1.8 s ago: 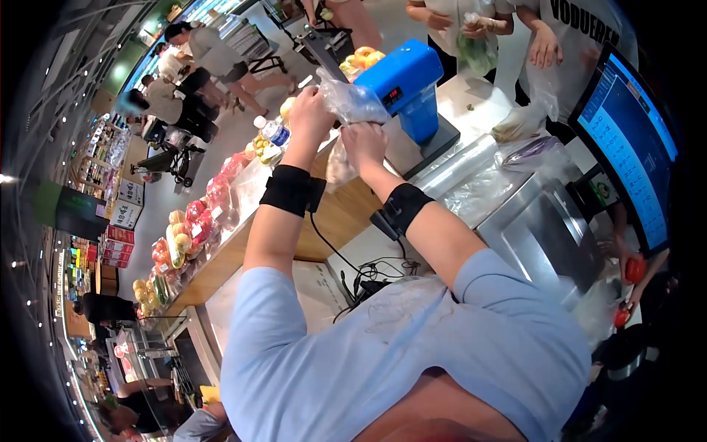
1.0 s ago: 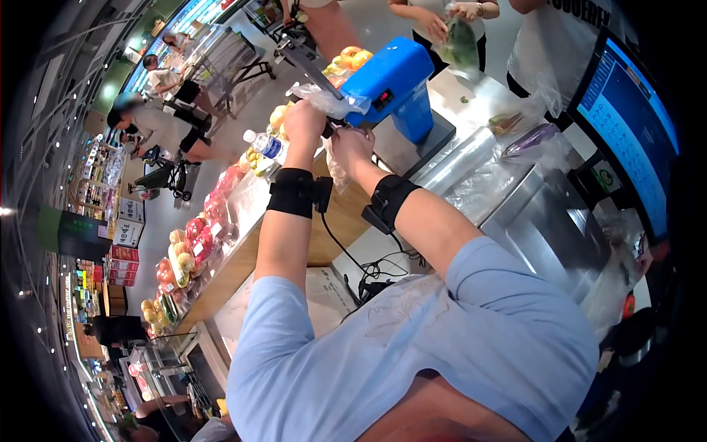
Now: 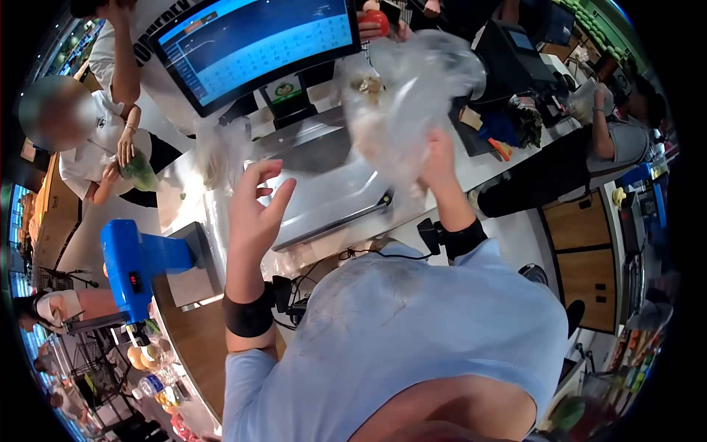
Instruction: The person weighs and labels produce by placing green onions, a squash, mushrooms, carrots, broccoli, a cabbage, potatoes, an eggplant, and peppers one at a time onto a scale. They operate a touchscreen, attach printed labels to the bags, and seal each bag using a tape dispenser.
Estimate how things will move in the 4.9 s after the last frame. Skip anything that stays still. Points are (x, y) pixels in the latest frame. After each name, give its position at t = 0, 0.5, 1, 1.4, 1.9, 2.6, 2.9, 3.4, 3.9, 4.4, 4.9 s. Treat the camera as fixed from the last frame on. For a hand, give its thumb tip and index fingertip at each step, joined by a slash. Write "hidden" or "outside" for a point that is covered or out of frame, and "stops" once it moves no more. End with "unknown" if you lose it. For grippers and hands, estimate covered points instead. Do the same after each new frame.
clear bag of mushrooms: (392, 124) (428, 130) (388, 136) (417, 141) (422, 138) stops
clear bag of potatoes: (365, 88) (365, 88) (365, 88) (365, 88) (365, 88) (378, 107) (386, 106) (375, 124) (329, 158) stops
left hand: (290, 181)/(277, 163) (341, 157)/(333, 151) (330, 170)/(325, 169) (321, 174)/(316, 172) (241, 188)/(241, 191) (251, 203)/(252, 205) (254, 201)/(256, 202) (249, 189)/(253, 191) (233, 210)/(236, 211) (233, 159)/(224, 156) (215, 78)/(212, 73)
right hand: (409, 131)/(408, 138) (442, 113)/(443, 123) (410, 123)/(409, 126) (439, 123)/(438, 126) (444, 123)/(457, 125) (363, 87)/(371, 76) (388, 81)/(396, 82) (387, 78)/(383, 82) (317, 127)/(318, 131) (345, 124)/(367, 88) (425, 111)/(436, 94)

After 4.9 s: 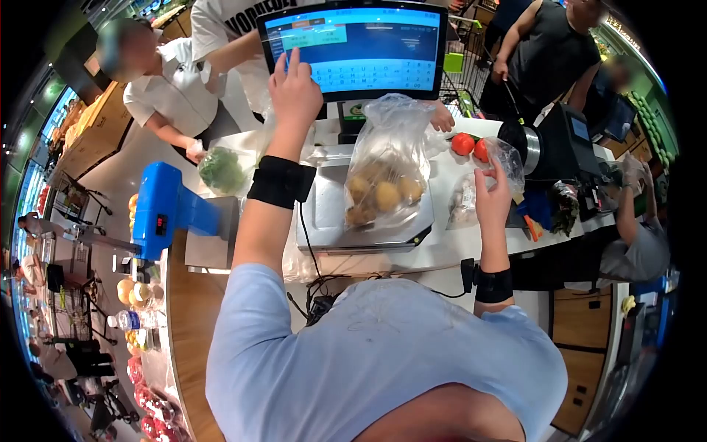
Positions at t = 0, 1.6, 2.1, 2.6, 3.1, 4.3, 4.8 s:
clear bag of potatoes: (383, 188) (389, 185) (384, 184) (379, 182) (367, 184) (326, 214) (299, 212)
white printed price label: hidden hidden hidden hidden (462, 230) (329, 192) (304, 216)
left hand: (309, 78)/(308, 72) (385, 150)/(390, 151) (346, 137)/(355, 145) (322, 132)/(336, 140) (313, 134)/(325, 143) (248, 167)/(266, 175) (254, 160)/(257, 162)
right hand: (477, 172)/(492, 160) (444, 186)/(443, 181) (423, 244)/(427, 239) (426, 241)/(428, 240) (458, 230)/(458, 230) (329, 204)/(338, 155) (354, 174)/(315, 173)

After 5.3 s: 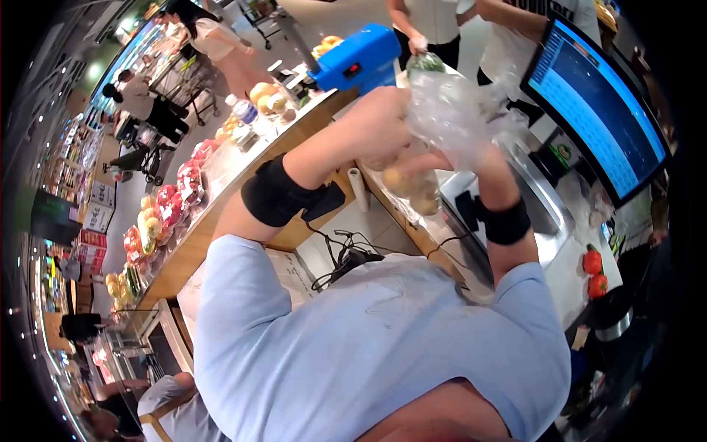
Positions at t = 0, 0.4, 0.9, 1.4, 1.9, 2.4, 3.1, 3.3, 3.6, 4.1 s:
clear bag of potatoes: (415, 171) (320, 138) (310, 120) (301, 120) (390, 156) (592, 292) (562, 270) (562, 276) stops
white printed price label: hidden hidden hidden hidden hidden (586, 296) (560, 266) stops
left hand: (414, 122)/(418, 119) (312, 86)/(304, 84) (297, 79)/(291, 81) (300, 78)/(297, 78) (405, 111)/(410, 94) (542, 235)/(555, 219) (510, 177)/(508, 174) (449, 141)/(441, 135) (421, 173)/(408, 166) (412, 185)/(401, 180)
right hand: (409, 159)/(411, 127) (314, 108)/(317, 110) (306, 106)/(311, 109) (312, 113)/(313, 114) (406, 146)/(411, 145) (608, 286)/(597, 288) (576, 263)/(572, 275) (571, 283)/(570, 292) (585, 305)/(584, 303) (575, 311)/(579, 311)

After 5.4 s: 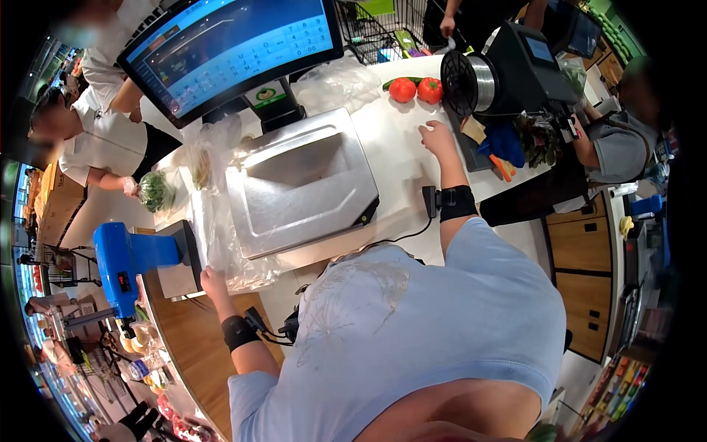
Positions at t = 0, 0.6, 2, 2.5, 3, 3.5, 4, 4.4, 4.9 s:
bagged purple eggplant: (222, 151) (222, 151) (173, 210) (226, 221) (278, 192) (268, 196) stops
left hand: (205, 266)/(211, 271) (219, 272)/(203, 268) (166, 251)/(175, 240) (210, 194)/(207, 182) (268, 168)/(243, 163) (245, 172)/(221, 164) (194, 134)/(178, 124) (173, 100)/(164, 93) (173, 96)/(162, 89)
right hand: (420, 128)/(426, 126) (409, 125)/(416, 119) (129, 173)/(128, 170) (240, 192)/(238, 194) (342, 150)/(337, 152) (397, 135)/(396, 116) (449, 109)/(431, 114) (467, 125)/(452, 130) (481, 135)/(466, 137)

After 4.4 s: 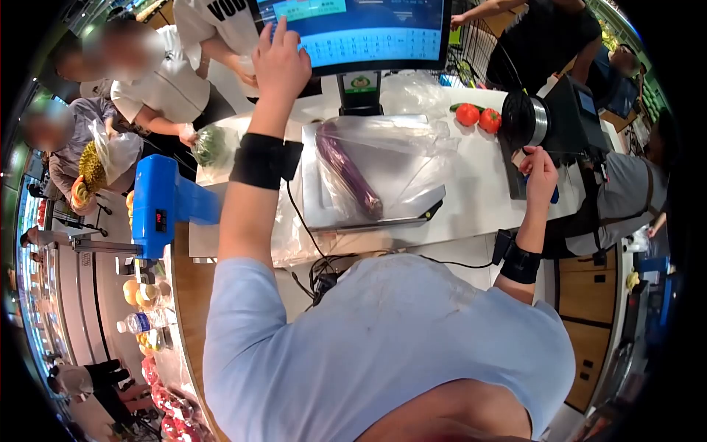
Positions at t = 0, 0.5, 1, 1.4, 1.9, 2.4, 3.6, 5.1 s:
bagged purple eggplant: (349, 171) (349, 171) (349, 171) (354, 173) (351, 169) (351, 169) (305, 159) (337, 205)
left hand: (302, 49)/(297, 39) (305, 45)/(298, 35) (361, 135)/(341, 94) (345, 123)/(326, 88) (287, 116)/(282, 107) (298, 118)/(292, 107) (307, 147)/(301, 138) (254, 207)/(285, 223)
right hand: (537, 147)/(524, 149) (544, 158)/(532, 158) (457, 183)/(466, 151) (449, 182)/(455, 148) (477, 153)/(474, 141) (483, 147)/(477, 139) (456, 181)/(454, 176) (352, 223)/(363, 186)

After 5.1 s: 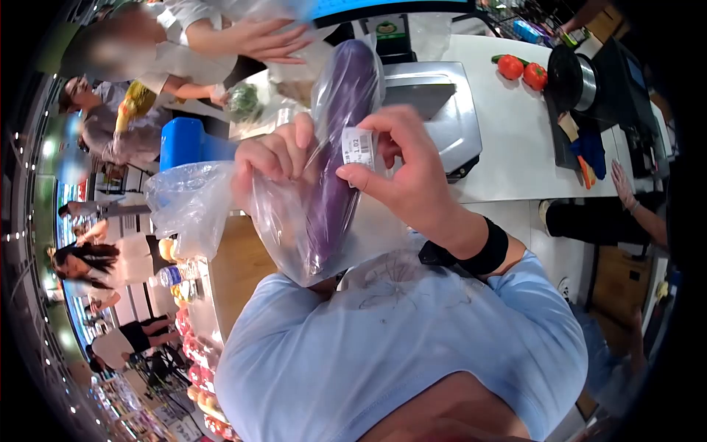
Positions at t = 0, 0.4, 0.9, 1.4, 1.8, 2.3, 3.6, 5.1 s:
bagged purple eggplant: (337, 155) (292, 186) (305, 149) (240, 236) (225, 262) (196, 234) (245, 101) (230, 23)
clear bag of long peppers: (394, 93) (394, 93) (394, 93) (394, 93) (394, 93) (394, 93) (394, 93) (376, 52)
white printed price label: (357, 147) (321, 183) (328, 157) hidden hidden hidden hidden hidden
left hand: (231, 162)/(269, 176) (200, 206)/(228, 197) (210, 156)/(222, 158) (210, 212)/(209, 197) (172, 226)/(164, 227) (162, 222)/(164, 228) (179, 85)/(188, 87) (306, 16)/(309, 27)
right hand: (347, 175)/(362, 133) (322, 184)/(306, 124) (326, 131)/(315, 120) (227, 229)/(188, 187) (193, 238)/(196, 233) (184, 233)/(188, 228) (317, 136)/(315, 130) outside

